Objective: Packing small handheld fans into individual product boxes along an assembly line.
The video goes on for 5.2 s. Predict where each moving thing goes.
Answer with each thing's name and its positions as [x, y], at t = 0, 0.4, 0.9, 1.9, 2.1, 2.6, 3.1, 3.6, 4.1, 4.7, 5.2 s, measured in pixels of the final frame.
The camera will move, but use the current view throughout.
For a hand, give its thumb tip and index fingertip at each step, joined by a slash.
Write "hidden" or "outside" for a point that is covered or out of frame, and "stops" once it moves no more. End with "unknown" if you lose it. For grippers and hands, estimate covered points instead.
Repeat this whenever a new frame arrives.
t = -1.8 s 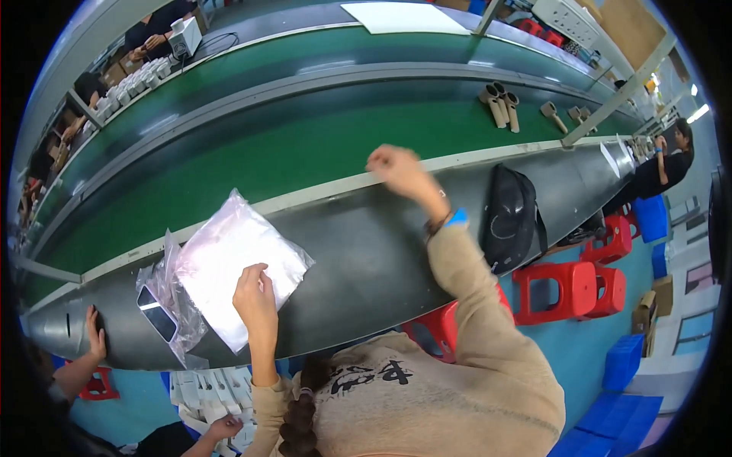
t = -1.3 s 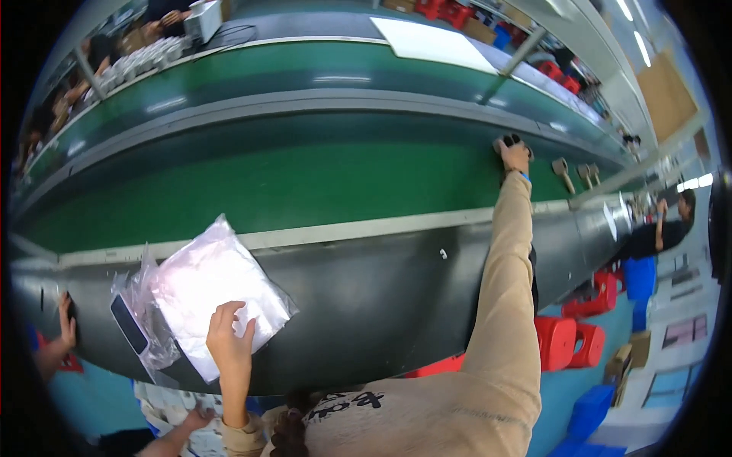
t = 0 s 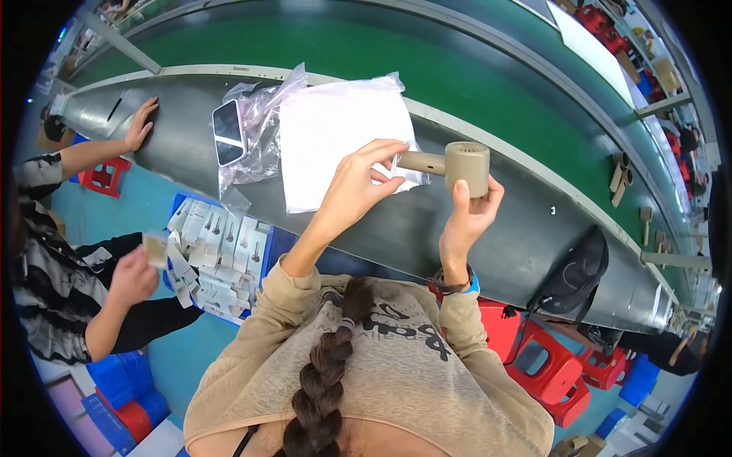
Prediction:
beige handheld fan: [455, 167] [469, 170] [437, 168] [427, 174] [427, 170] [388, 158] [399, 152] [404, 148] [411, 152] [400, 143] [421, 65]
white product box: hidden [196, 129] [196, 129] [196, 129] [196, 129] [196, 129] [196, 129] [196, 129] [196, 129] [188, 137] [219, 85]
clear plastic bag: [400, 166] [402, 162] [389, 164] [400, 164] [402, 164] [377, 160] [386, 162] [394, 158] [415, 167] [424, 158] [445, 81]
left hand: [398, 178]/[408, 147] [401, 184]/[411, 145] [392, 186]/[399, 144] [421, 201]/[438, 167] [398, 182]/[407, 149] [378, 146]/[379, 142] [377, 140]/[378, 132] [387, 137]/[389, 135] [391, 132]/[395, 129] [236, 91]/[214, 76] [222, 119]/[192, 88]
right hand: [471, 182]/[484, 174] [503, 185]/[485, 167] [442, 189]/[472, 177] [459, 187]/[466, 178] [432, 192]/[472, 176] [394, 195]/[406, 156] [402, 174]/[411, 139] [404, 180]/[412, 136] [424, 153]/[428, 149] [422, 157]/[423, 113] [499, 75]/[488, 55]

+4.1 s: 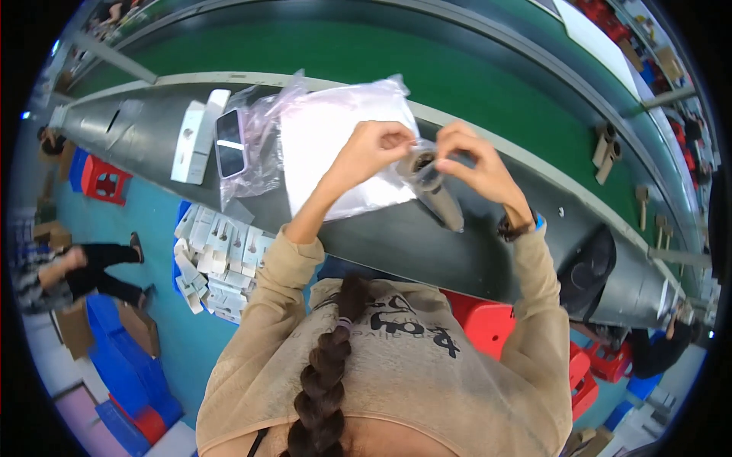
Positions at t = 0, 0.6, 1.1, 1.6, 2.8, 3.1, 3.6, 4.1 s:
beige handheld fan: [431, 183] [443, 168] [477, 100] [463, 131] [415, 178] [411, 160] [432, 175] hidden
white product box: [197, 141] [191, 149] [220, 96] [350, 134] [411, 174] [408, 175] [426, 179] [421, 176]
clear plastic bag: [431, 183] [441, 173] [466, 96] [474, 131] [415, 176] [411, 163] hidden hidden
left hand: [406, 144]/[411, 140] [239, 100]/[214, 84] [225, 133]/[190, 103] [364, 173]/[319, 130] [427, 201]/[380, 163] [435, 197]/[375, 160] [432, 205]/[420, 169] [439, 205]/[407, 151]
right hand: [442, 169]/[446, 166] [439, 173]/[440, 125] [529, 97]/[513, 66] [393, 161]/[526, 86] [400, 211]/[411, 165] [404, 199]/[439, 156] [437, 201]/[447, 174] [432, 198]/[438, 175]

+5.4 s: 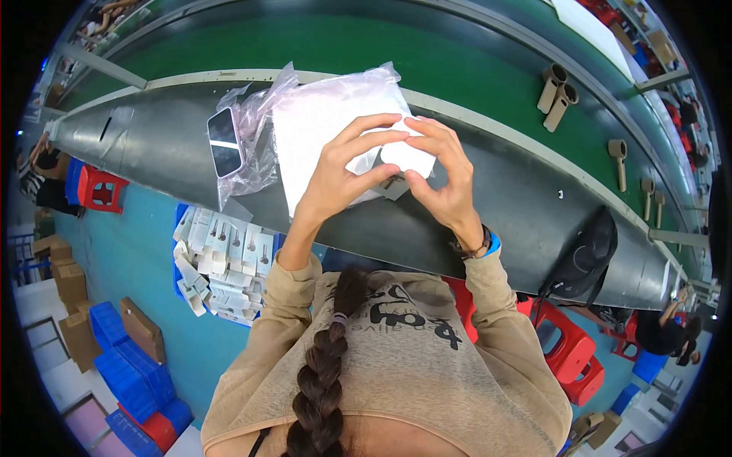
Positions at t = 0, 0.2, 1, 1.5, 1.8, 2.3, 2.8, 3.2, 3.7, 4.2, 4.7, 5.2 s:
beige handheld fan: [551, 86] [551, 86] [551, 86] [551, 86] [551, 86] [551, 86] [551, 86] [522, 51] [474, 156] [459, 171] [416, 167] [443, 175]
white product box: [403, 160] [401, 163] [399, 168] [403, 168] [404, 160] [390, 21] [370, 17] stops
clear plastic bag: hidden hidden hidden hidden hidden hidden hidden [393, 164] [401, 162] [410, 162] [403, 169] [442, 171]
left hand: [395, 171]/[404, 134] [393, 160]/[407, 130] [393, 157]/[403, 136] [394, 167]/[403, 147] [393, 180]/[395, 155] [378, 171]/[380, 163] [390, 182]/[395, 168] [398, 167]/[392, 165] [390, 151]/[389, 149] [399, 152]/[400, 149] [395, 137]/[393, 132] [406, 112]/[405, 110]
right hand: [412, 171]/[411, 140] [413, 164]/[413, 135] [415, 163]/[411, 147] [399, 176]/[405, 153] [383, 187]/[401, 160] [406, 1]/[440, 11] [461, 24]/[473, 15] [498, 39]/[514, 30] [469, 164]/[488, 147] [437, 186]/[482, 169] [406, 185]/[407, 143] [457, 141]/[456, 139]

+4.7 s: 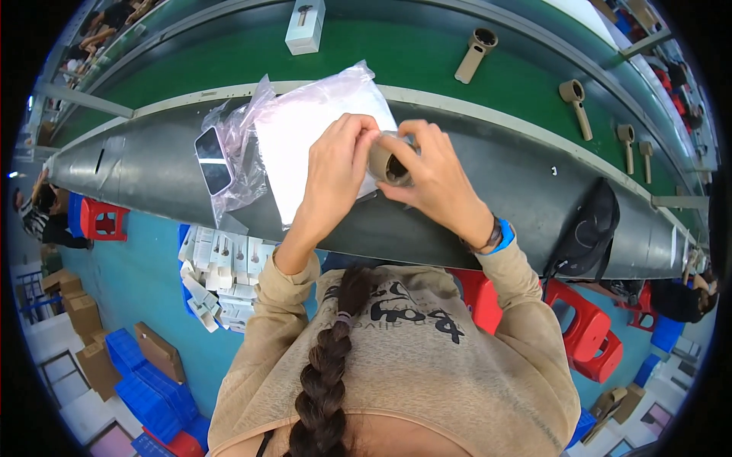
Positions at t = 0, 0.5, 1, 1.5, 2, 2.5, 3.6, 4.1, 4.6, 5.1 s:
beige handheld fan: [391, 162] [411, 168] [503, 149] [510, 149] stops
beige handheld fan: [477, 54] [477, 54] [477, 54] [455, 44] [432, 139] [390, 171] [495, 178] [561, 170] stops
beige handheld fan: [575, 104] [575, 104] [575, 104] [575, 104] [575, 104] [575, 104] [575, 104] [575, 104] [535, 71] [450, 156]
clear plastic bag: [380, 166] [413, 163] [505, 152] [512, 153] stops
clear plastic bag: hidden hidden hidden [381, 168] [381, 161] [376, 165] [500, 183] [559, 174] stops
left hand: [371, 134]/[369, 130] [383, 108]/[382, 106] [381, 177]/[382, 168] [387, 168]/[383, 164] [373, 148]/[376, 147] [373, 140]/[375, 135] [403, 154]/[397, 146] [381, 175]/[382, 168] [384, 166]/[382, 162] [376, 158]/[376, 153]
right hand: [390, 181]/[384, 138] [435, 130]/[435, 128] [531, 104]/[530, 108] [445, 26]/[468, 30] [449, 149]/[475, 123] [398, 190]/[410, 150] [558, 161]/[547, 162] [582, 118]/[584, 122] [513, 64]/[525, 46] [462, 160]/[482, 144]

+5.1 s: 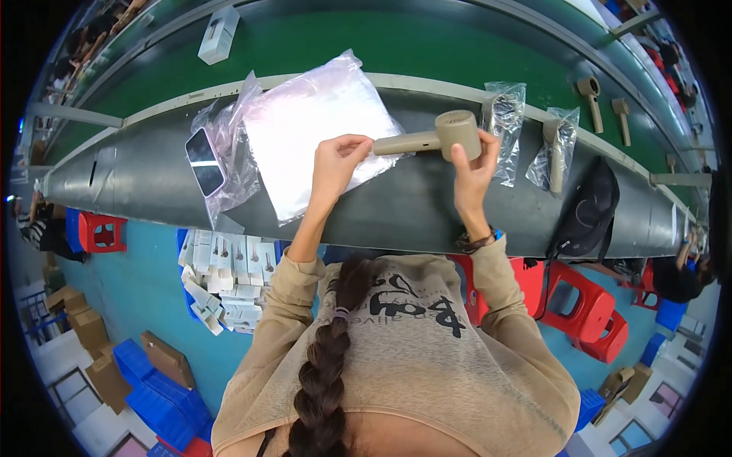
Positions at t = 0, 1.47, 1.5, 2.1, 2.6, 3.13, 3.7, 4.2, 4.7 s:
beige handheld fan: [441, 138] [388, 161] [389, 164] [431, 170] [437, 168] [269, 250] [306, 169] [369, 109] [303, 104]
clear plastic bag: [375, 155] [372, 160] [376, 161] [427, 169] [443, 164] [475, 142] [480, 148] [471, 146] [478, 114]
left hand: [368, 147]/[368, 143] [373, 140]/[375, 138] [375, 141]/[376, 139] [398, 118]/[394, 117] [425, 117]/[422, 108] [259, 215]/[251, 208] [244, 264]/[234, 261] [227, 261]/[215, 258] [199, 284]/[178, 264]
right hand: [456, 144]/[474, 127] [388, 180]/[401, 140] [385, 180]/[391, 140] [434, 164]/[448, 146] [457, 125]/[458, 128] [497, 95]/[495, 85] [459, 116]/[486, 105] [456, 124]/[479, 104] [505, 107]/[504, 64]

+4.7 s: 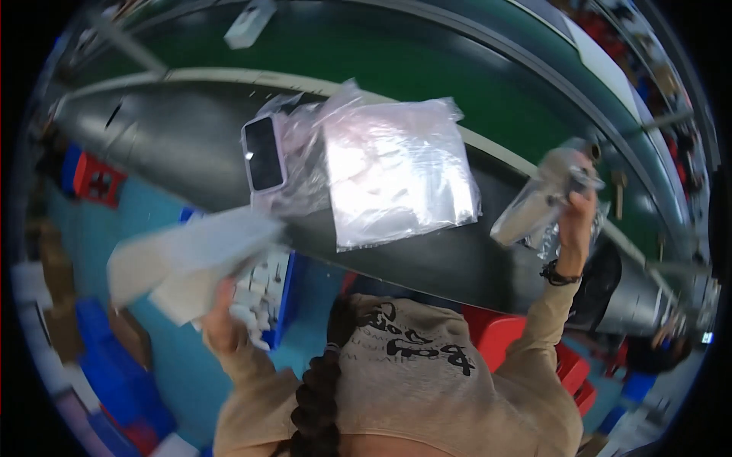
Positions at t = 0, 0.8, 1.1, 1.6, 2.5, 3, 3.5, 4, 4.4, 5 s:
beige handheld fan: [549, 189] [573, 227] [575, 196] [519, 219] [515, 239] [512, 236] [524, 232] [495, 241] stops
white product box: [200, 257] [488, 225] [477, 242] [478, 248] [483, 253] stops
clear plastic bag: [547, 194] [577, 231] [574, 200] [527, 219] [524, 237] [522, 237] [534, 229] [497, 237] [495, 239] hidden
left hand: [230, 289]/[205, 257] [491, 262]/[493, 211] [485, 251]/[481, 212] [490, 265]/[481, 222] [486, 277]/[496, 210] [478, 276]/[484, 203] [489, 274]/[493, 204] [481, 273]/[482, 199] [481, 275]/[488, 210] [473, 270]/[495, 235]
right hand: [574, 197]/[575, 157] [558, 264]/[609, 218] [602, 217]/[622, 177] [518, 247]/[544, 193] [517, 262]/[528, 223] [517, 262]/[527, 218] [523, 260]/[538, 214] [499, 275]/[506, 233] [499, 279]/[515, 253] [486, 268]/[509, 237]

